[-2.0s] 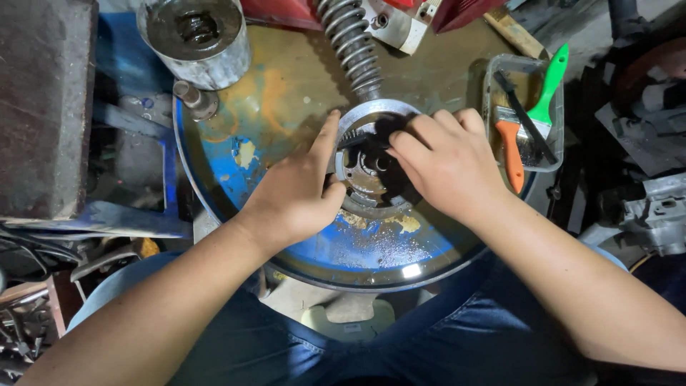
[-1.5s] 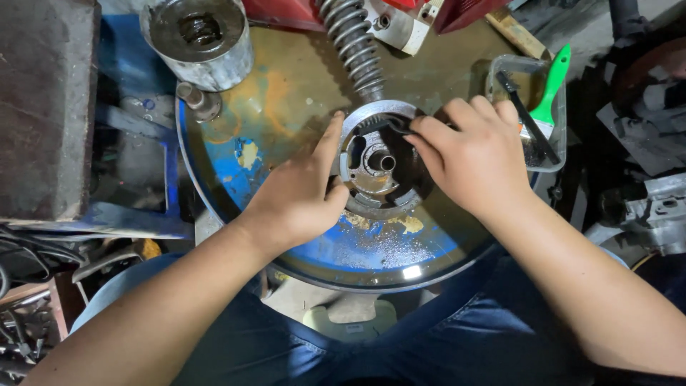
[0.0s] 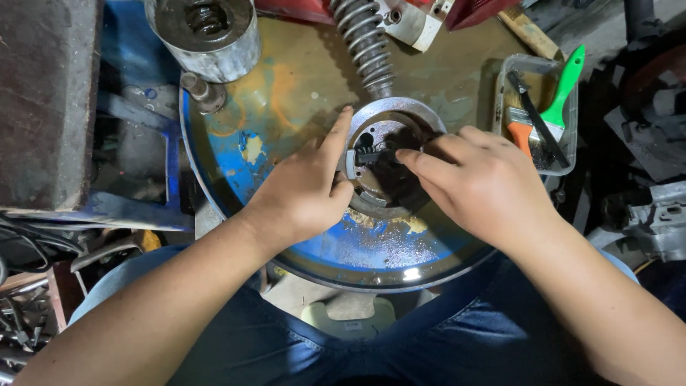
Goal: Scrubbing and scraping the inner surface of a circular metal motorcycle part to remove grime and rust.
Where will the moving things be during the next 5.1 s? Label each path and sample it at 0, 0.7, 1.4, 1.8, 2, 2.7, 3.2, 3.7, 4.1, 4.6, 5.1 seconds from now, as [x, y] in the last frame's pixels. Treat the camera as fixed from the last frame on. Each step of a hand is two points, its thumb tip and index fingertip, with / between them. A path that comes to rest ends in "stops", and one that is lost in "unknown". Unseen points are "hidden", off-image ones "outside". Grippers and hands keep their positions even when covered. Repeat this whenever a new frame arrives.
small black wire brush: [390, 155] [400, 215] [419, 180] [400, 197] [401, 197] [400, 197] [408, 202] [402, 193] [401, 177] [418, 166] [399, 175]
left hand: [343, 179]/[348, 108] [342, 177]/[348, 108] [357, 155]/[348, 107] [362, 150]/[349, 108] stops
right hand: [419, 166]/[405, 157] [432, 197]/[394, 188] [404, 181]/[391, 175] [385, 192]/[374, 186] [385, 193]/[372, 187] [384, 196]/[372, 183] [389, 198]/[376, 187] [386, 194]/[373, 188] [387, 180]/[373, 173] [400, 170]/[384, 169] [381, 178]/[374, 169]

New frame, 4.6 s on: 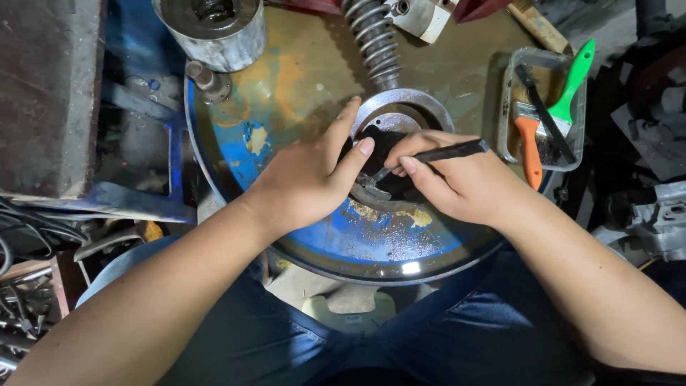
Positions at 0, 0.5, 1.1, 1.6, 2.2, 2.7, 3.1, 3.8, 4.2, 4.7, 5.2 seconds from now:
small black wire brush: [424, 158] [404, 167] [402, 174] [405, 170] [408, 167] [413, 173] [408, 176] [407, 182] [410, 184] [411, 184] [408, 199]
left hand: [369, 142]/[356, 99] [368, 142]/[355, 99] [369, 143]/[355, 100] [370, 148]/[353, 101] [369, 143]/[356, 102] [367, 138]/[357, 104] [368, 136]/[356, 103] [353, 142]/[358, 95] stops
right hand: [406, 161]/[389, 161] [387, 170]/[379, 161] [389, 173]/[382, 169] [390, 171]/[383, 169] [393, 167]/[397, 178] [396, 173]/[383, 168] [392, 175]/[382, 175] [394, 177]/[385, 179] [395, 180]/[387, 183] [396, 176]/[388, 180] [389, 191]/[388, 198]

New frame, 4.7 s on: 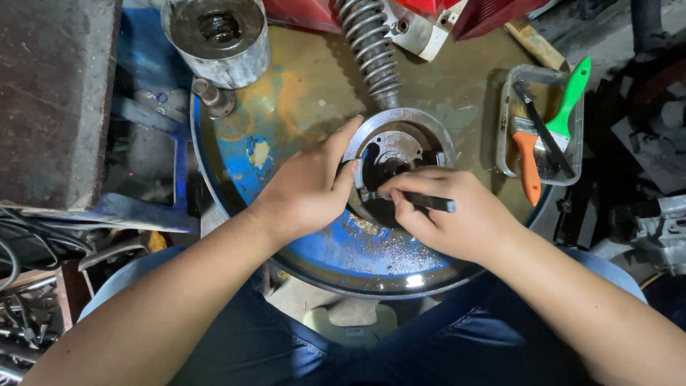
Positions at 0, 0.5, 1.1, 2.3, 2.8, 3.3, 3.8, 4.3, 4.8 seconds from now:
small black wire brush: [409, 198] [407, 213] [448, 184] [443, 206] [452, 207] [452, 216] [453, 224] [431, 207] [431, 207]
right hand: [394, 191]/[387, 194] [388, 206]/[387, 212] [426, 192]/[409, 174] [430, 214]/[418, 199] [439, 219]/[422, 204] [435, 228]/[413, 205] [444, 229]/[416, 210] [416, 218]/[400, 199] [417, 217]/[402, 202]

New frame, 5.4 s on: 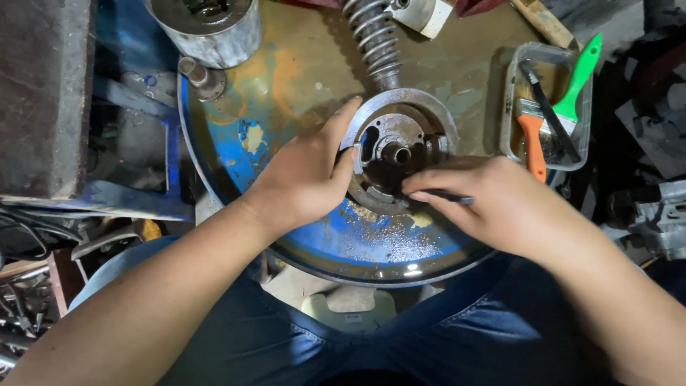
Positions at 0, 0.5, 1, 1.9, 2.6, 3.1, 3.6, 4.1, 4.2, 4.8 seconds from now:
small black wire brush: [435, 195] [429, 197] [397, 201] [452, 190] [497, 178] [483, 190] [472, 186] [458, 194] [430, 215] [456, 191]
right hand: [418, 208]/[402, 188] [416, 203]/[399, 187] [412, 211]/[393, 198] [436, 203]/[419, 185] [515, 190]/[481, 162] [490, 205]/[484, 188] [481, 196]/[484, 189] [461, 213]/[464, 197] [436, 230]/[440, 220] [462, 206]/[465, 192]

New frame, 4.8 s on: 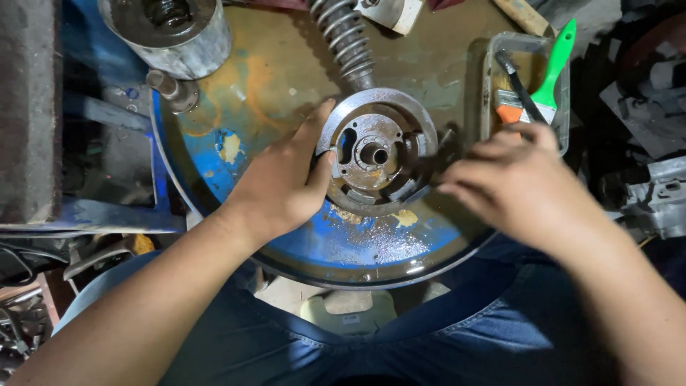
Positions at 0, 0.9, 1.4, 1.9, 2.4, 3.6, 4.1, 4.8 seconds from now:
small black wire brush: [437, 188] [444, 180] [452, 174] [456, 164] [462, 144] [455, 162] [456, 156] [433, 193]
right hand: [445, 203]/[446, 189] [451, 197]/[452, 184] [458, 185]/[463, 176] [462, 173]/[468, 162] [462, 151]/[480, 146] [458, 174]/[464, 160] [459, 165]/[471, 154] [435, 211]/[432, 201]

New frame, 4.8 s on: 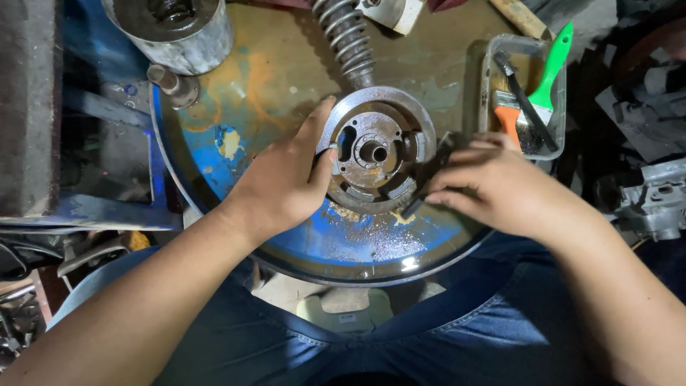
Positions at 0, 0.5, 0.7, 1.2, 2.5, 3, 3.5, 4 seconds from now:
small black wire brush: [431, 193] [428, 188] [464, 143] [453, 158] [461, 122] [456, 122] [436, 157] [442, 119]
left hand: [334, 153]/[331, 98] [335, 153]/[329, 98] [333, 152]/[329, 98] [334, 153]/[331, 99] [333, 153]/[331, 97] [334, 155]/[330, 97] [334, 153]/[331, 98] [341, 150]/[329, 124]
right hand: [432, 211]/[430, 200] [431, 202]/[428, 191] [461, 159]/[467, 147] [456, 167]/[461, 155] [460, 128]/[465, 119] [455, 129]/[460, 120] [434, 159]/[437, 152] [427, 132]/[443, 107]

